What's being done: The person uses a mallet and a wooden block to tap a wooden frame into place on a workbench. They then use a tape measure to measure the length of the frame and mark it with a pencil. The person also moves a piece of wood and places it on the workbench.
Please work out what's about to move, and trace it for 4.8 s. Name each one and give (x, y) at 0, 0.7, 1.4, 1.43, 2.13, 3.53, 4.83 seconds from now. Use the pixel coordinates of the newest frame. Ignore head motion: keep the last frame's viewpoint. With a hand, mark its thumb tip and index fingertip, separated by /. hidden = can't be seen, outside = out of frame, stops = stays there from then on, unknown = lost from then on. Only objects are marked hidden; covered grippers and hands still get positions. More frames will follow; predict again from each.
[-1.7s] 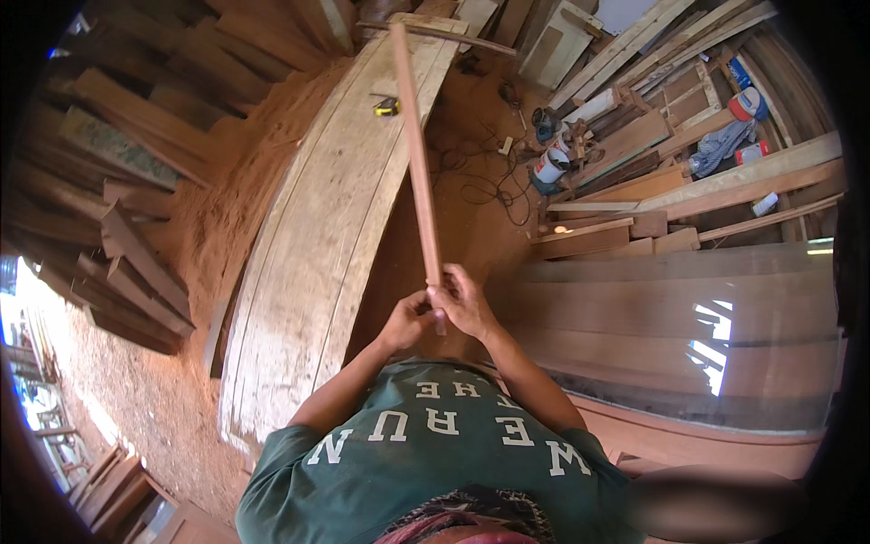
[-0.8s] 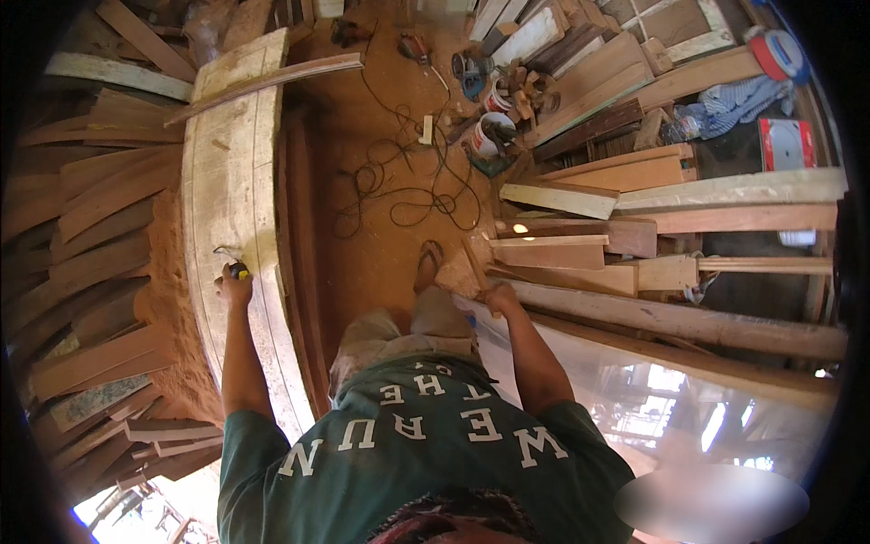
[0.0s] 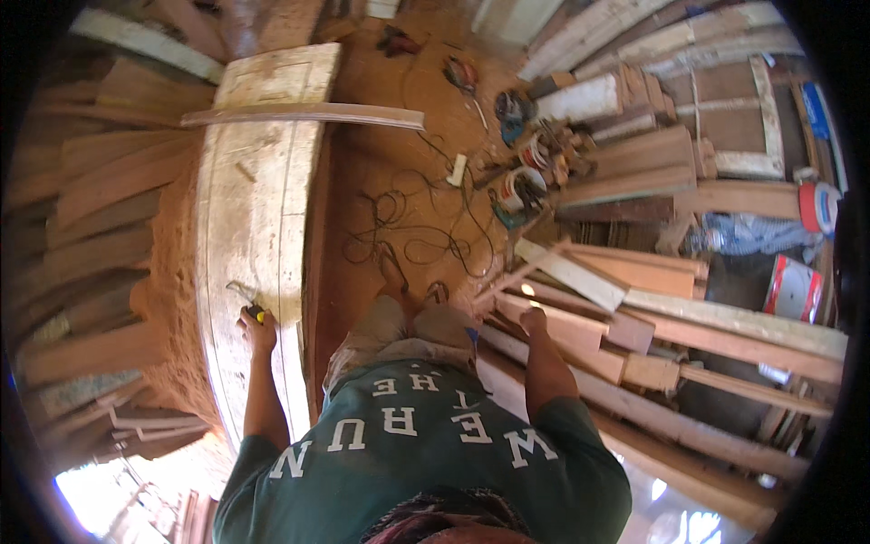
thin reddish wooden stick: (521, 273) (521, 244) (518, 232) (520, 229) (502, 290) (168, 107) (178, 159)
yellow and black tape measure: (256, 314) (248, 327) (222, 338) (223, 339) (239, 318) (264, 312) (259, 309)
long flat wooden strip: (304, 113) (304, 113) (304, 113) (304, 113) (304, 113) (304, 113) (194, 182)
left hand: (270, 313)/(245, 307) (257, 326)/(236, 320) (229, 328)/(210, 329) (230, 330)/(212, 330) (252, 314)/(233, 314) (285, 312)/(265, 315) (284, 308)/(262, 312)
right hand: (521, 315)/(527, 315) (463, 304)/(464, 306) (469, 276)/(470, 278) (471, 272)/(469, 273) (487, 313)/(490, 321) (171, 133)/(174, 142) (184, 187)/(175, 193)

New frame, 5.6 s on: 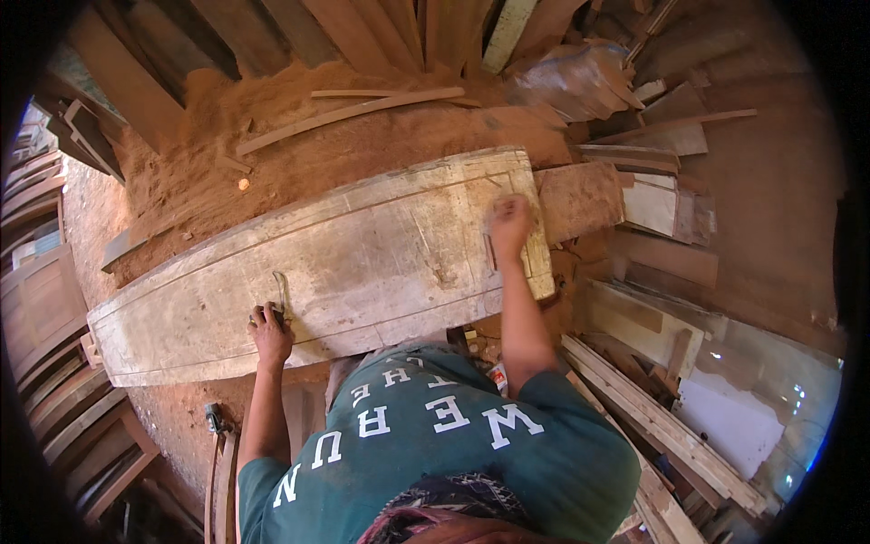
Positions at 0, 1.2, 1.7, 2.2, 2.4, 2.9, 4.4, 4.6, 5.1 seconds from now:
yellow and black tape measure: (276, 316) (299, 292) (298, 291) (299, 289) (299, 290) (298, 292) (299, 430) (306, 450) (328, 465)
small wooden offcut: (491, 252) (491, 252) (491, 252) (491, 252) (491, 252) (521, 168) hidden hidden hidden
left hand: (285, 324)/(271, 303) (306, 296)/(288, 280) (305, 294)/(288, 279) (304, 294)/(289, 279) (304, 295)/(288, 281) (304, 294)/(287, 280) (320, 409)/(309, 407) (324, 426)/(325, 429) (345, 442)/(353, 446)
right hand: (502, 205)/(504, 204) (544, 190)/(549, 187) (542, 193)/(548, 187) (545, 176)/(552, 175) (496, 240)/(507, 237) (514, 177)/(514, 175) (367, 268)/(370, 268) (319, 300)/(319, 297) (263, 338)/(264, 337)

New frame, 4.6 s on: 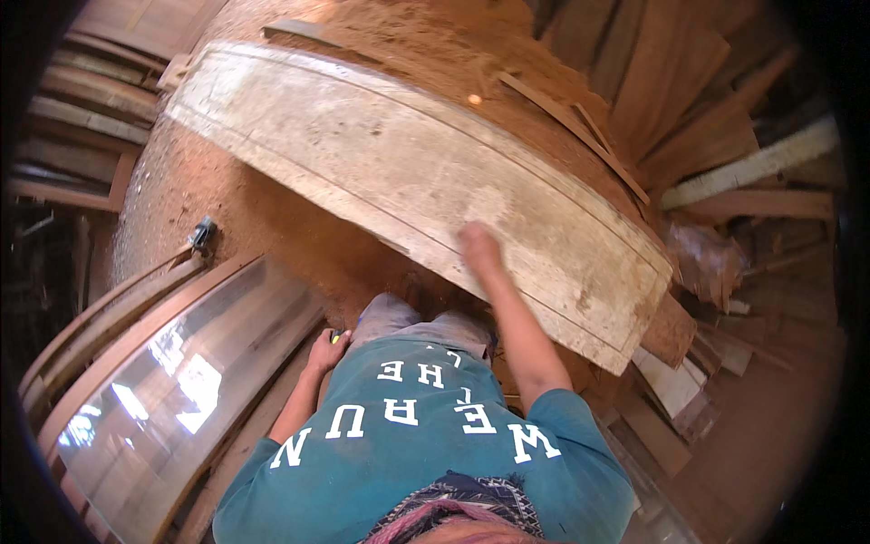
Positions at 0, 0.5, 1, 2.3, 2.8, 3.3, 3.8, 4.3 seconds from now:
yellow and black tape measure: (334, 337) (320, 372) (313, 367) (497, 292) (674, 349) stops
left hand: (349, 333)/(336, 337) (333, 364)/(329, 373) (328, 358)/(328, 368) (491, 274)/(480, 284) (648, 359)/(667, 336) (575, 334)/(584, 319) (552, 316)/(565, 308) (625, 341)/(635, 334)
right hand: (473, 232)/(472, 230) (381, 213)/(380, 213) (350, 151)/(352, 158) (650, 341)/(648, 342) (648, 330)/(640, 320) (667, 343)/(664, 352) (515, 406)/(514, 407) (468, 392)/(470, 393)

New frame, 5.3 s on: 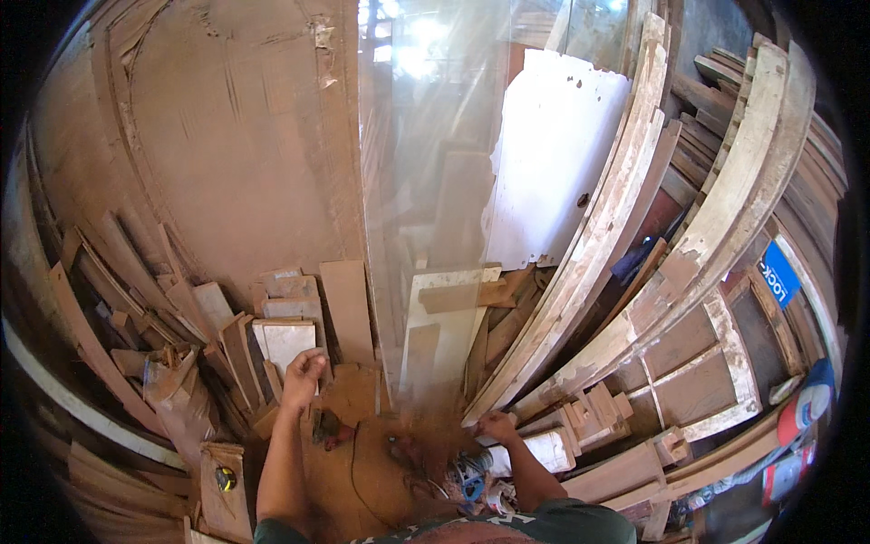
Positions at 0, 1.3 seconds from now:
left hand: (322, 359)/(322, 352) (363, 194)/(366, 199)
right hand: (479, 418)/(481, 423) (481, 271)/(483, 279)

